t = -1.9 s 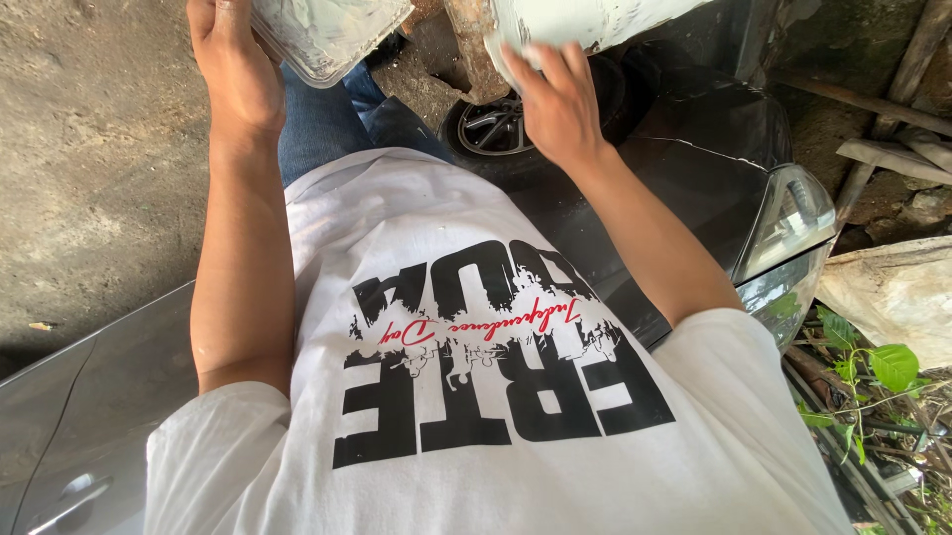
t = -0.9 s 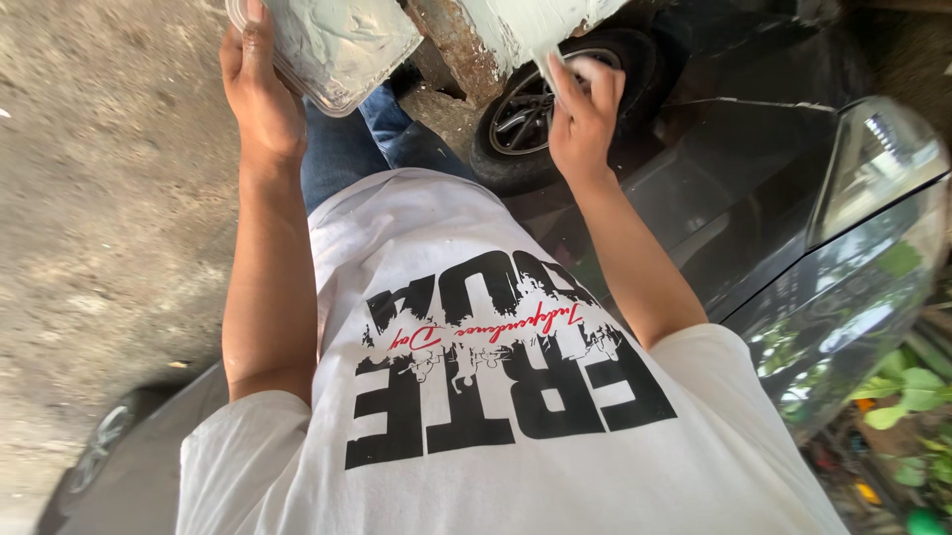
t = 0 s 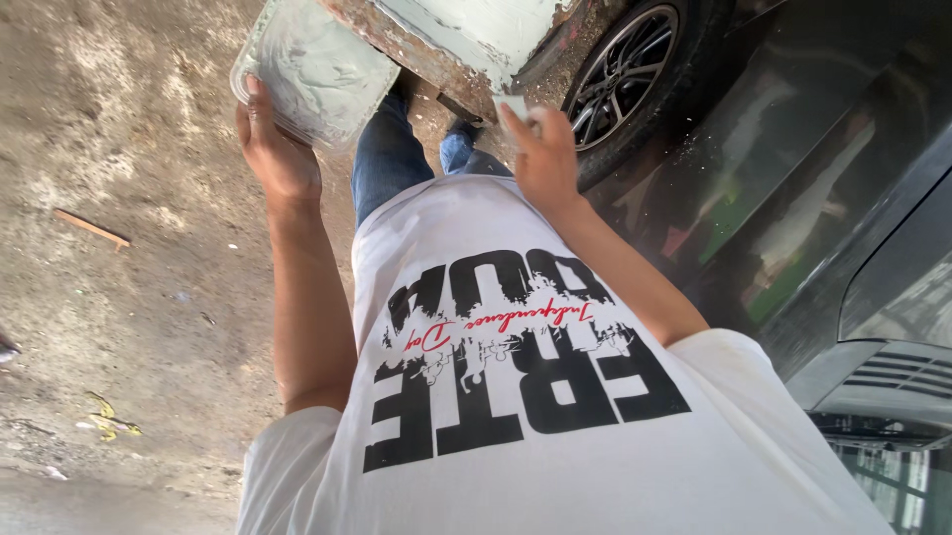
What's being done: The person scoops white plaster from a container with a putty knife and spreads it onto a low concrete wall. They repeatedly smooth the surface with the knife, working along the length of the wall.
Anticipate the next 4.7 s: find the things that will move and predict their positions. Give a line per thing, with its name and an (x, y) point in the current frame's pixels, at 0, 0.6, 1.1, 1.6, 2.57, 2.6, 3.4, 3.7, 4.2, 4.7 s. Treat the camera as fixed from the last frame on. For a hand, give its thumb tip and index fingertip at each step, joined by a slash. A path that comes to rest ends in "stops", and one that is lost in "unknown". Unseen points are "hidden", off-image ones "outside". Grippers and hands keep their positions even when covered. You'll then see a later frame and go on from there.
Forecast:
clear plastic plaster container: (315, 71) (359, 59) (500, 87) (507, 97) (473, 97) (476, 101) (488, 118) (483, 108) (488, 104) (472, 80)
small flat putty knife: (510, 111) (581, 127) (532, 98) (510, 111) (557, 115) (555, 108) (547, 105) (521, 150) (526, 117) (494, 124)
left hand: (252, 88)/(265, 67) (298, 55)/(317, 41) (482, 95)/(491, 84) (482, 105)/(483, 65) (433, 38)/(453, 75) (438, 41)/(454, 81) (474, 48)/(465, 93) (464, 32)/(473, 68) (460, 36)/(471, 66) (455, 50)/(476, 53)
right hand: (527, 141)/(502, 103) (573, 143)/(582, 102) (543, 109)/(541, 76) (534, 115)/(522, 115) (567, 135)/(561, 117) (565, 129)/(562, 105) (545, 124)/(526, 113) (526, 148)/(512, 153) (558, 139)/(536, 115) (498, 137)/(495, 111)

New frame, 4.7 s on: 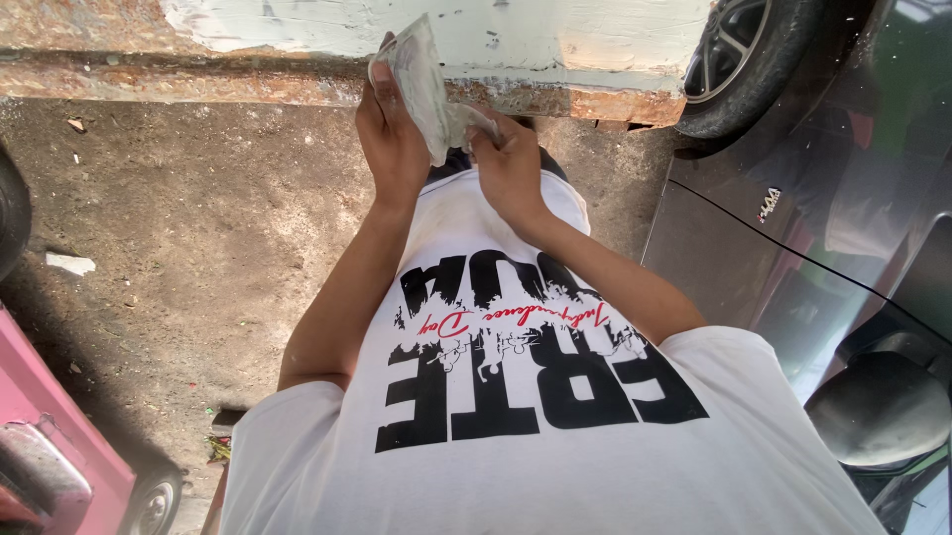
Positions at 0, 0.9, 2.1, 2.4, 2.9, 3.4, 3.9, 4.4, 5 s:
clear plastic plaster container: (416, 89) (304, 74) (337, 60) (352, 65) (357, 50) (342, 44) (340, 33) (342, 28) (367, 28)
small flat putty knife: (469, 119) (557, 100) (516, 96) (512, 60) (544, 52) (580, 64) (613, 82) (594, 103) (635, 91)
left hand: (382, 71)/(419, 63) (253, 141)/(233, 106) (290, 75)/(250, 35) (297, 77)/(282, 36) (302, 58)/(277, 11) (263, 28)/(255, 16) (280, 53)/outside (279, 39)/outside (316, 19)/outside
right hand: (476, 130)/(468, 106) (551, 100)/(548, 97) (503, 94)/(496, 94) (510, 84)/(510, 50) (546, 74)/(549, 39) (576, 80)/(586, 47) (614, 87)/(622, 62) (594, 110)/(598, 92) (621, 103)/(640, 80)

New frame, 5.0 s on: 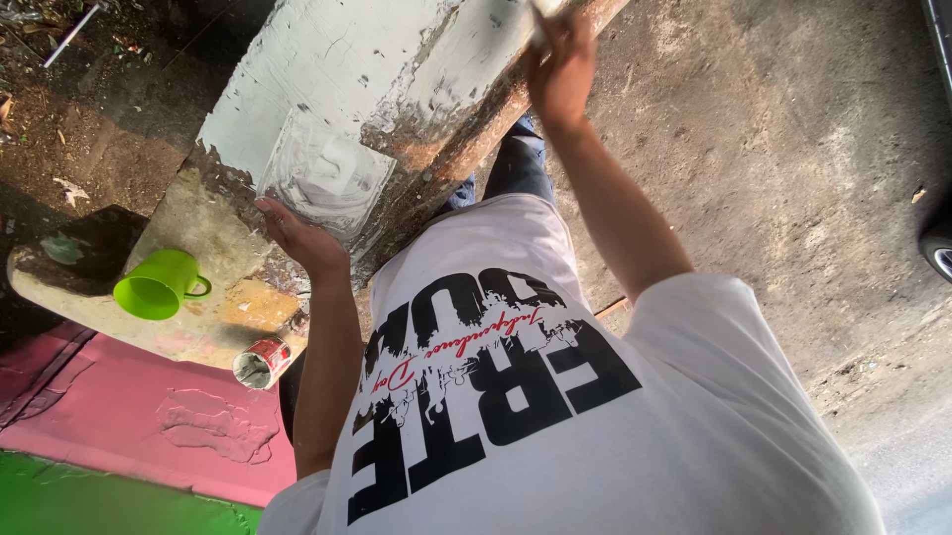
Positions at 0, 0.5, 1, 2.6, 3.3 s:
small flat putty knife: (540, 18) (522, 30) (426, 113) hidden (432, 87)
left hand: (290, 207)/(255, 195) (266, 213)/(264, 201) (274, 215)/(256, 203) (293, 222)/(251, 216) (286, 227)/(284, 204)
right hand: (541, 38)/(532, 8) (531, 60)/(515, 42) (438, 131)/(412, 104) (485, 5)/outside (436, 98)/(434, 91)

